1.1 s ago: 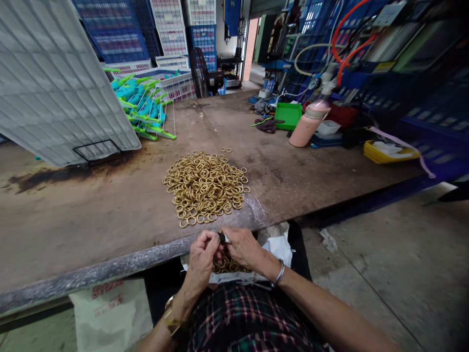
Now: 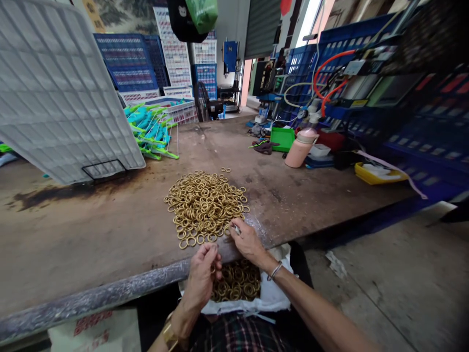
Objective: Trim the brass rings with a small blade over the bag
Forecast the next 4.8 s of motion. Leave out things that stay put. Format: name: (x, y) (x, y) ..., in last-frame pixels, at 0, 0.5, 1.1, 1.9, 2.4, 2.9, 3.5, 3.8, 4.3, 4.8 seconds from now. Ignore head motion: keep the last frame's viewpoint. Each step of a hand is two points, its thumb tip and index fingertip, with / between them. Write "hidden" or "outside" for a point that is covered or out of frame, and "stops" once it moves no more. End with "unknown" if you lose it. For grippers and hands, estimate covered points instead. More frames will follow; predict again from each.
small blade with white handle: (236, 228) (230, 241) (227, 250) (233, 228) (235, 228) (226, 241) (226, 239) (219, 252) (219, 242) (210, 241)
brass ring: (228, 230) (221, 247) (221, 249) (213, 258) hidden hidden hidden hidden hidden hidden
brass ring: hidden hidden hidden hidden (224, 233) (214, 248) (215, 248) (214, 251) (219, 258) (197, 279)
left hand: (217, 245)/(216, 248) (224, 249)/(225, 253) (217, 248)/(218, 256) (212, 250)/(216, 258) (215, 247)/(213, 250) (212, 250)/(213, 255) (214, 251)/(216, 260) (212, 250)/(214, 260) (217, 260)/(217, 273) (200, 255)/(202, 255)
right hand: (230, 227)/(228, 228) (221, 241)/(223, 249) (225, 252)/(222, 255) (233, 230)/(233, 226) (226, 231)/(225, 232) (215, 243)/(216, 246) (218, 239)/(218, 250) (223, 255)/(218, 256) (226, 250)/(220, 249) (216, 242)/(212, 240)

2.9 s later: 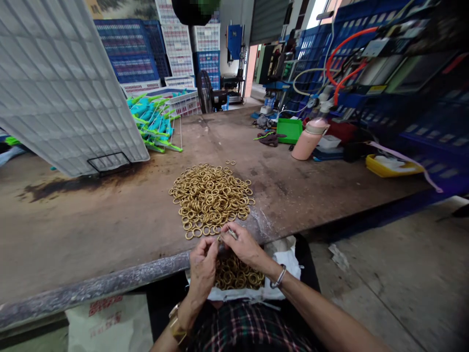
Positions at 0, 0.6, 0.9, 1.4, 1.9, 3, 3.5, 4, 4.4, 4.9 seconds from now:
small blade with white handle: (232, 233) (232, 231) (225, 243) (224, 234) (216, 233) (225, 236) (228, 234) (222, 247) (217, 230) (216, 227)
brass ring: (220, 239) (221, 239) (220, 242) (225, 248) (204, 268) hidden hidden hidden hidden hidden
brass ring: hidden hidden hidden hidden hidden (216, 239) (218, 240) (217, 242) (209, 258) hidden
left hand: (219, 241)/(219, 246) (221, 242)/(222, 250) (219, 241)/(220, 251) (224, 250)/(224, 262) (206, 246)/(208, 246) (217, 242)/(220, 242) (216, 242)/(216, 249) (215, 243)/(215, 252) (208, 247)/(212, 256) (204, 245)/(204, 247)
right hand: (221, 234)/(222, 237) (224, 230)/(224, 241) (229, 246)/(223, 247) (232, 241)/(225, 240) (221, 233)/(217, 231) (216, 235)/(217, 242) (222, 234)/(218, 241) (226, 249)/(220, 246) (220, 234)/(220, 229) (219, 230)/(218, 226)

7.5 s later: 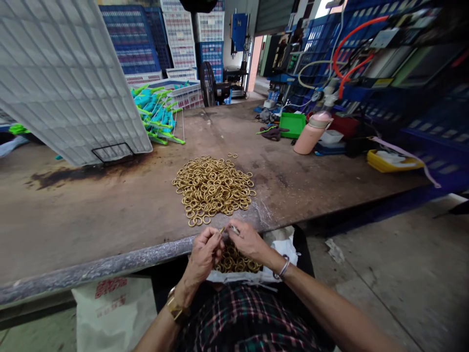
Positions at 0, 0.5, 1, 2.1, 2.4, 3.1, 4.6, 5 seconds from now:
small blade with white handle: (234, 229) (229, 229) (207, 224) (244, 221) (242, 224) (237, 225) (199, 219) (212, 226)
brass ring: hidden hidden hidden (231, 229) (232, 232) (227, 235) (193, 250) hidden
left hand: (220, 232)/(219, 241) (224, 239)/(221, 249) (230, 248)/(229, 250) (227, 230)/(223, 226) (232, 231)/(229, 235) (227, 235)/(227, 243) (193, 239)/(193, 242) (200, 228)/(202, 231)
right hand: (228, 229)/(227, 235) (235, 235)/(229, 232) (209, 227)/(209, 222) (236, 227)/(238, 231) (234, 228)/(237, 234) (230, 225)/(229, 232) (202, 221)/(201, 215) (210, 229)/(207, 227)

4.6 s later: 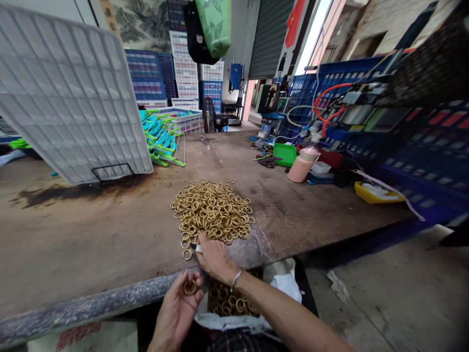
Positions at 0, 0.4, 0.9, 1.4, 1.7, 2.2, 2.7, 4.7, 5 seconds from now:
small blade with white handle: (197, 247) (211, 257) (219, 255) (222, 253) (216, 269) (214, 268) (208, 269) hidden (242, 244)
brass ring: hidden (203, 259) (209, 265) (212, 264) (212, 266) (210, 270) (203, 277) hidden hidden
left hand: (191, 272)/(190, 276) (199, 260)/(200, 262) (207, 263)/(209, 272) (211, 267)/(212, 275) (209, 267)/(210, 277) (210, 269)/(209, 283) (205, 276)/(205, 290) unknown
right hand: (200, 250)/(199, 242) (209, 260)/(205, 258) (211, 257)/(214, 266) (215, 255)/(213, 263) (220, 273)/(215, 274) (220, 274)/(213, 274) (215, 270)/(212, 269) unknown

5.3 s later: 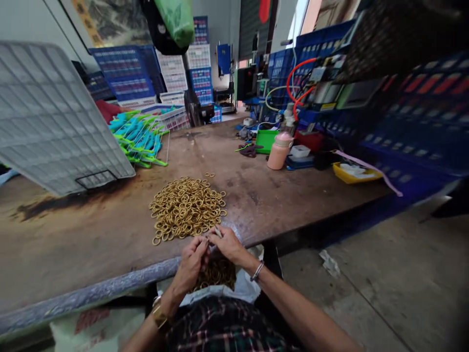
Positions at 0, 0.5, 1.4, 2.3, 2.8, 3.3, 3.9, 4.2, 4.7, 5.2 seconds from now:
small blade with white handle: (218, 232) (211, 237) (202, 247) (219, 172) (215, 175) (225, 194) (207, 242) (208, 245) (202, 250) (203, 260)
brass ring: (207, 239) (199, 237) (193, 246) hidden hidden hidden hidden hidden hidden hidden
brass ring: (211, 175) (211, 175) (211, 175) (211, 175) (212, 175) (218, 195) (192, 255) (192, 257) (187, 262) (187, 261)
left hand: (209, 238)/(209, 247) (197, 239)/(197, 246) (191, 247)/(191, 257) unknown
right hand: (210, 235)/(209, 240) (206, 238)/(201, 241) (208, 250)/(202, 245) (219, 176)/(218, 174) (214, 178)/(215, 175) (219, 197)/(219, 197) (194, 245)/(200, 251) (196, 247)/(198, 254) (193, 252)/(196, 260) (197, 258)/(194, 263)

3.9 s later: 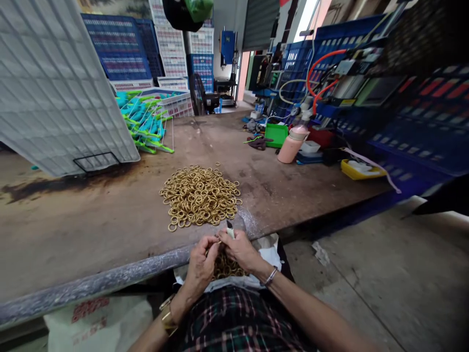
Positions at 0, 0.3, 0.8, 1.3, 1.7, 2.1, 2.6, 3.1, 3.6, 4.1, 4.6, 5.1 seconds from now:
small blade with white handle: (230, 229) (230, 232) (226, 236) (224, 246) (217, 248) (218, 243) (234, 210) (237, 209) (226, 227) (222, 231) (223, 230) (214, 243)
brass ring: (219, 241) (218, 243) (215, 248) (214, 247) (211, 249) (210, 255) (201, 265) hidden hidden hidden hidden hidden
brass ring: hidden hidden hidden hidden hidden hidden hidden (230, 210) (211, 231) (212, 237) (212, 237) (209, 241)
left hand: (219, 243)/(221, 245) (216, 243)/(216, 249) (213, 247)/(214, 255) (210, 248)/(210, 253) (210, 247)/(210, 255) (213, 255)/(210, 266) (208, 246)/(210, 246) (209, 239)/(208, 248) (211, 231)/(213, 237) (215, 238)/(214, 245) (210, 239)/(212, 244) (209, 239)/(209, 247)
right hand: (218, 231)/(222, 238) (219, 233)/(218, 241) (216, 238)/(219, 247) (218, 245)/(215, 250) (221, 251)/(215, 252) (225, 246)/(220, 245) (233, 211)/(231, 206) (232, 208)/(229, 211) (215, 229)/(215, 232) (214, 231)/(215, 237) (217, 230)/(213, 236) (219, 245)/(213, 245)

